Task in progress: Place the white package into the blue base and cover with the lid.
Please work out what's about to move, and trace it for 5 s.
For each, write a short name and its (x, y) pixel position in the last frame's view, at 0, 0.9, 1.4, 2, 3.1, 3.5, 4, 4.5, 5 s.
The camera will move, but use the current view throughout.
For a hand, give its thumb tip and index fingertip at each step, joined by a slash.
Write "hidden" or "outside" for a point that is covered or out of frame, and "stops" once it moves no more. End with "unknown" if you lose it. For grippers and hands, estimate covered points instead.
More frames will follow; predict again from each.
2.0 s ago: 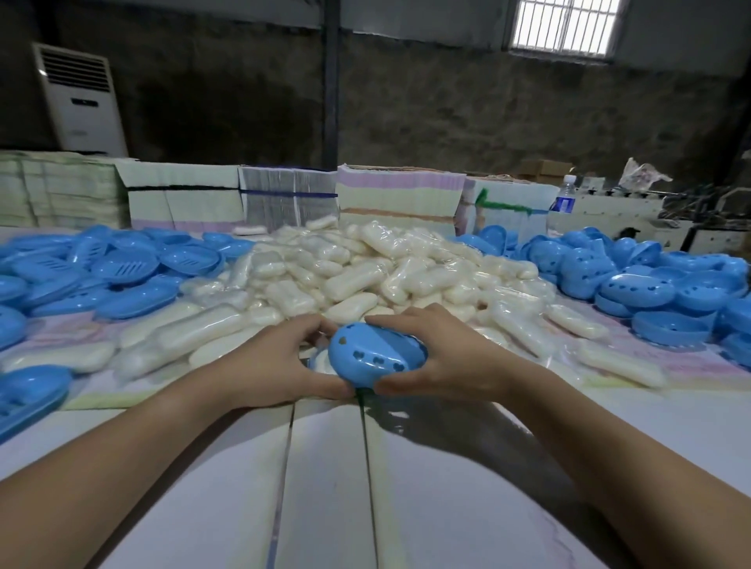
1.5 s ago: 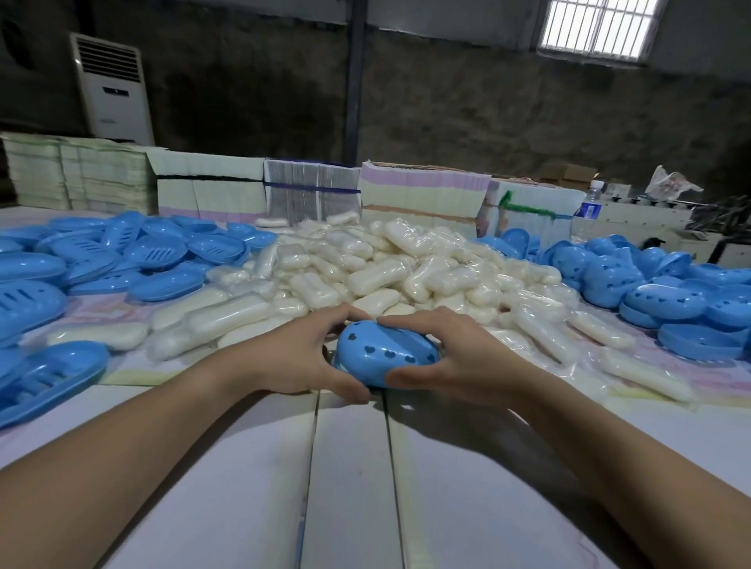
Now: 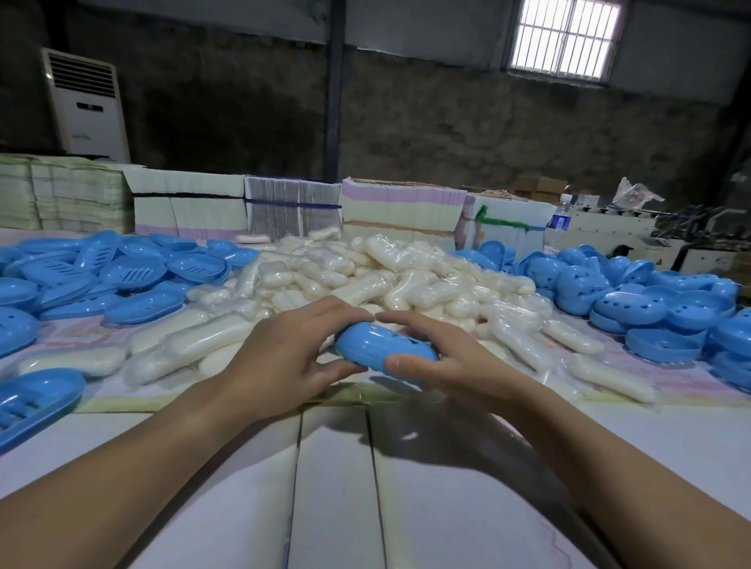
blue lid with heart holes: (385, 346) outside outside outside stops
blue slotted base: (143, 307) hidden hidden hidden hidden hidden (344, 318) (351, 375) (355, 376)
right hand: (389, 362)/(371, 320) (721, 397)/outside outside (449, 315)/(448, 320) (317, 366)/(304, 366) (319, 366)/(309, 368) (405, 297)/(395, 296) (395, 341)/(414, 321) (407, 352)/(416, 322)

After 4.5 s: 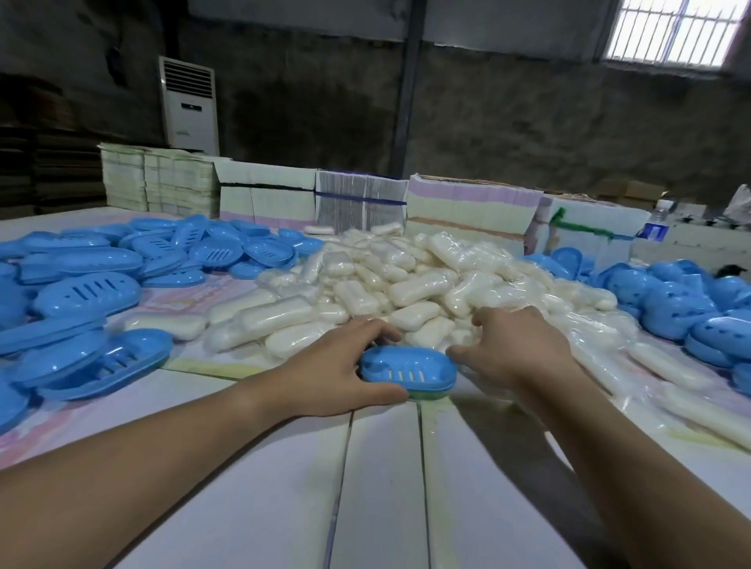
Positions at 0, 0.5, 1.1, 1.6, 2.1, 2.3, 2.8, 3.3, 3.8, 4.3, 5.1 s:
blue slotted base: (407, 370) (410, 372) (405, 367) (403, 381) (403, 383) (405, 383) (405, 383) (409, 386) (389, 384) (416, 384) (420, 388)
white wrapped soap package: hidden hidden (453, 318) (403, 363) (401, 365) (404, 365) (403, 365) (404, 372) (382, 370) (408, 371) (430, 378)
blue lid with heart holes: outside outside outside outside outside outside outside outside (738, 379) (581, 290) (416, 346)
left hand: (407, 393)/(401, 345) (403, 395)/(398, 345) (400, 394)/(390, 328) (397, 394)/(391, 328) (396, 395)/(389, 337) (397, 395)/(391, 336) (396, 396)/(391, 335) (393, 414)/(402, 339) (360, 413)/(366, 346) (397, 419)/(404, 335) (407, 377)/(406, 323)
right hand: (452, 341)/(474, 323) (464, 355)/(476, 325) (456, 317)/(464, 304) (423, 363)/(413, 335) (442, 365)/(424, 352) (444, 365)/(431, 356) (437, 363)/(427, 353) (650, 315)/(648, 296) outside/(745, 386) (598, 307)/(621, 316) (459, 327)/(477, 344)

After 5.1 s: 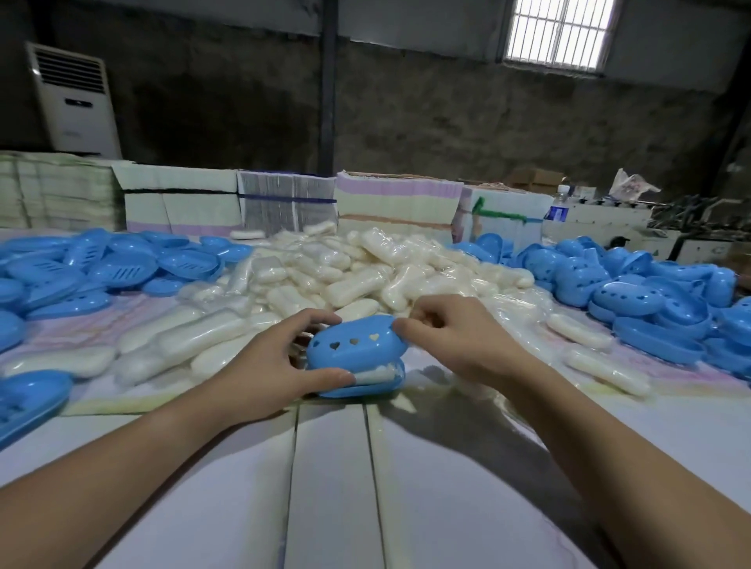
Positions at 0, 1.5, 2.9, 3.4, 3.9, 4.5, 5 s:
blue slotted base: (364, 387) (349, 393) hidden hidden hidden hidden hidden
blue lid with heart holes: (357, 345) (347, 368) hidden hidden outside hidden hidden
left hand: (350, 379)/(343, 324) (336, 397)/(347, 340) unknown
right hand: (395, 321)/(414, 336) (364, 394)/(342, 333) unknown

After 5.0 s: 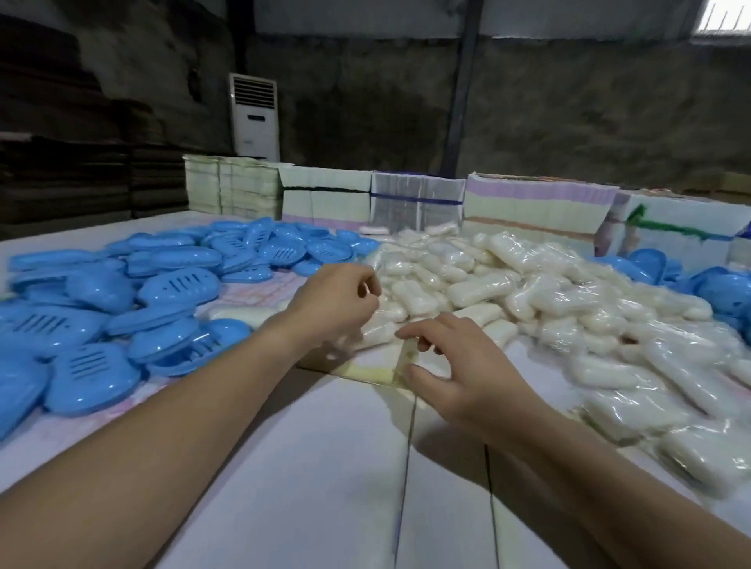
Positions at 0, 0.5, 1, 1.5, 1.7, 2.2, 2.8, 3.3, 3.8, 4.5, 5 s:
blue slotted base: (178, 289) (230, 281) (273, 275) (419, 289) (444, 327) (476, 375) (475, 368) (474, 371) (481, 380) (477, 382) (501, 376)
white wrapped soap package: hidden hidden hidden hidden hidden hidden (529, 306) (482, 355) (465, 363) (468, 366) (479, 366)
left hand: (370, 294)/(380, 296) (224, 290)/(201, 266) (287, 286)/(275, 254) (434, 282)/(424, 239) (452, 326)/(448, 281) (472, 398)/(465, 330) (471, 400)/(468, 332) (468, 397)/(463, 334) (467, 395)/(467, 336) (468, 394)/(470, 339) (471, 401)/(481, 334)
right hand: (407, 367)/(393, 335) (392, 380)/(376, 344) (396, 378)/(382, 343) (443, 338)/(435, 320) (503, 318)/(494, 301) (539, 348)/(537, 322) (561, 274)/(549, 288) (508, 312)/(519, 343) (496, 325)/(487, 326) (511, 350)/(485, 337) outside

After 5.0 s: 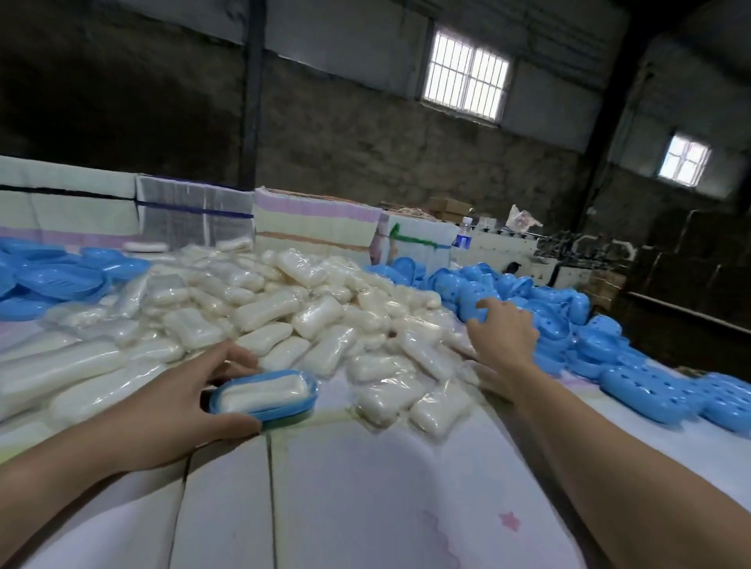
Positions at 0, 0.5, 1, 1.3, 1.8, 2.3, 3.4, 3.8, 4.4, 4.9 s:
blue slotted base: (268, 408) (270, 407) (275, 404) (226, 399) hidden hidden (267, 413) (266, 417) (267, 420) (272, 405)
white wrapped soap package: (264, 393) (267, 393) (273, 390) (239, 398) hidden hidden hidden hidden hidden hidden
blue lid with heart holes: (544, 363) (527, 348) (386, 352) (286, 379) (269, 390) (261, 395) (249, 395) (242, 401) (234, 407) (239, 392)
left hand: (257, 433)/(265, 358) (261, 436)/(262, 358) (261, 428)/(266, 369) (263, 423)/(265, 354) (266, 420)/(263, 351) (260, 426)/(267, 358) (256, 405)/(260, 355) (246, 420)/(257, 355) (246, 421)/(260, 356) (253, 381)/(261, 353)
right hand: (478, 321)/(480, 306) (516, 357)/(512, 344) (341, 316)/(328, 303) (294, 330)/(287, 327) (281, 408)/(262, 346) (280, 406)/(250, 354) (265, 412)/(242, 352) (267, 389)/(249, 356) (264, 399)/(241, 361) (285, 411)/(268, 342)

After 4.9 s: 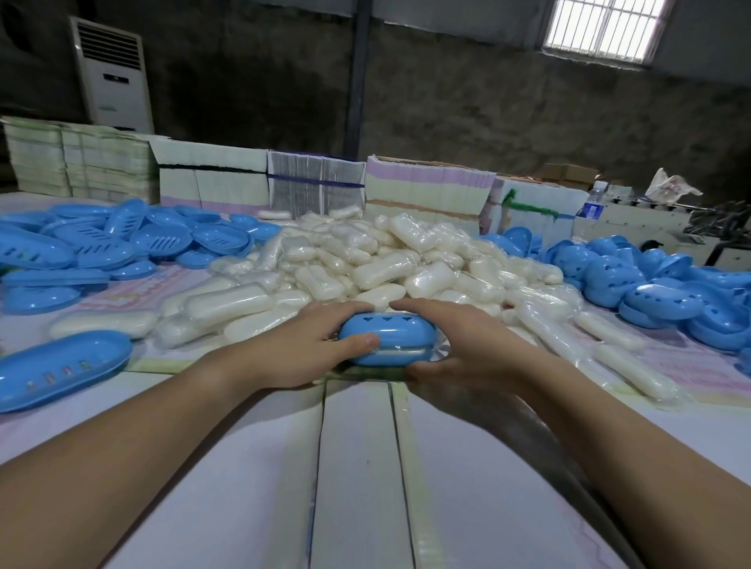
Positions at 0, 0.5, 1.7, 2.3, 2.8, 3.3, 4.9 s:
blue slotted base: (390, 358) hidden (390, 346) (389, 331) (387, 317) (391, 285) hidden
blue lid with heart holes: (388, 330) (383, 339) (381, 322) (386, 326) (381, 334) (391, 306) hidden
left hand: (374, 333)/(380, 309) (374, 354)/(382, 307) (374, 354)/(389, 290) (379, 358)/(401, 285) (383, 360)/(406, 294) (389, 325)/(375, 279) unknown
right hand: (403, 365)/(388, 299) (399, 367)/(388, 305) (406, 345)/(404, 280) (409, 344)/(405, 289) (398, 322)/(393, 298) (402, 319)/(408, 270) unknown

